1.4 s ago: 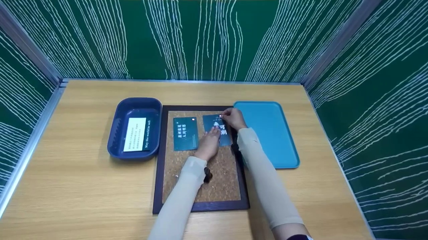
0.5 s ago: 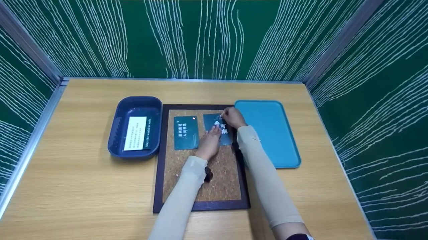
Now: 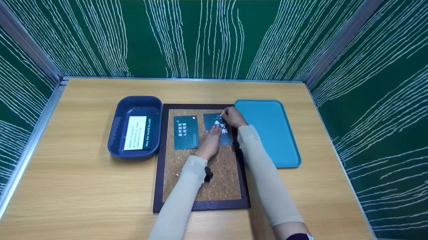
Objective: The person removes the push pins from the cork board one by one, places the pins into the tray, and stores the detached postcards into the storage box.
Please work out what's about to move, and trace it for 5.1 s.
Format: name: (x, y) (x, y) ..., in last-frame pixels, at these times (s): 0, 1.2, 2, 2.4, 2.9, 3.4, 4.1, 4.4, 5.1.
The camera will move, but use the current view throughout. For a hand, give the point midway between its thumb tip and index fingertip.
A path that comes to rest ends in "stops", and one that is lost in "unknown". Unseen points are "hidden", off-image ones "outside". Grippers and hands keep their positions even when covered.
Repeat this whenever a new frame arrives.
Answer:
small pale pink push pin: (221, 115) (224, 113) (236, 111) (245, 111) (255, 114) (259, 116) (260, 117) (260, 118) (261, 121)
right hand: (230, 114) (233, 112) (246, 110) (256, 110) (265, 114) (270, 115) (270, 117) stops

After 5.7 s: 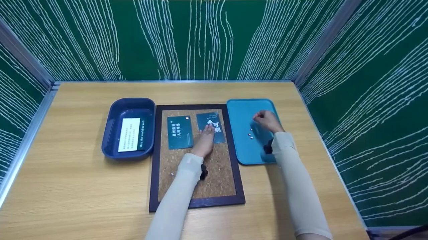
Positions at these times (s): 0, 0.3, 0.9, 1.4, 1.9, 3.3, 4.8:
right hand: (263, 117) (261, 115) (248, 112) (239, 111) (234, 113) (231, 114) (228, 121)

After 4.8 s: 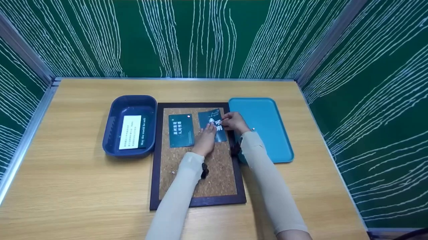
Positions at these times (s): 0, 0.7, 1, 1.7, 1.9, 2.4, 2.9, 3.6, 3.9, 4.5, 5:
left hand: (222, 129) (224, 130) (224, 128) (201, 109) (187, 106) (145, 103) (113, 114) (113, 123) stops

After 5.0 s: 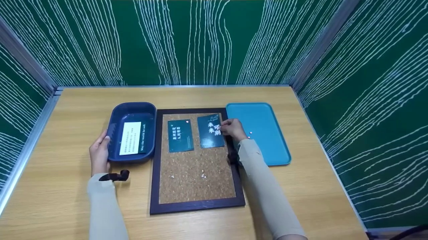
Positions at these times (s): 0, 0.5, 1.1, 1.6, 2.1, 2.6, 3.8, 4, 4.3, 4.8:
teal postcard with large white characters: (211, 131) (210, 128) (207, 124) (200, 121) (191, 120) (179, 121) (153, 122) (149, 123) (143, 125) (140, 127)
right hand: (228, 126) (229, 123) (226, 119) (220, 116) (210, 114) (199, 115) (175, 116) (171, 117) (166, 119) (162, 122)

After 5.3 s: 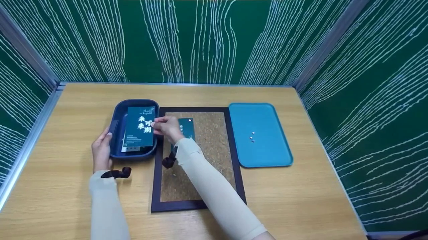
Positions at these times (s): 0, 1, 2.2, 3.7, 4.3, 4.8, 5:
left hand: (118, 128) (118, 128) (118, 128) (137, 115) (174, 114) (192, 123) (195, 126)
right hand: (161, 121) (159, 123) (161, 125) (180, 120) (194, 118) (202, 117) (204, 117)

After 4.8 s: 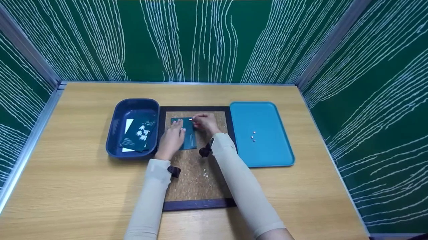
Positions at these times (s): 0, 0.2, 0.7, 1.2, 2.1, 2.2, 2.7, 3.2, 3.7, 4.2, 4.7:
left hand: (193, 123) (195, 125) (197, 130) stops

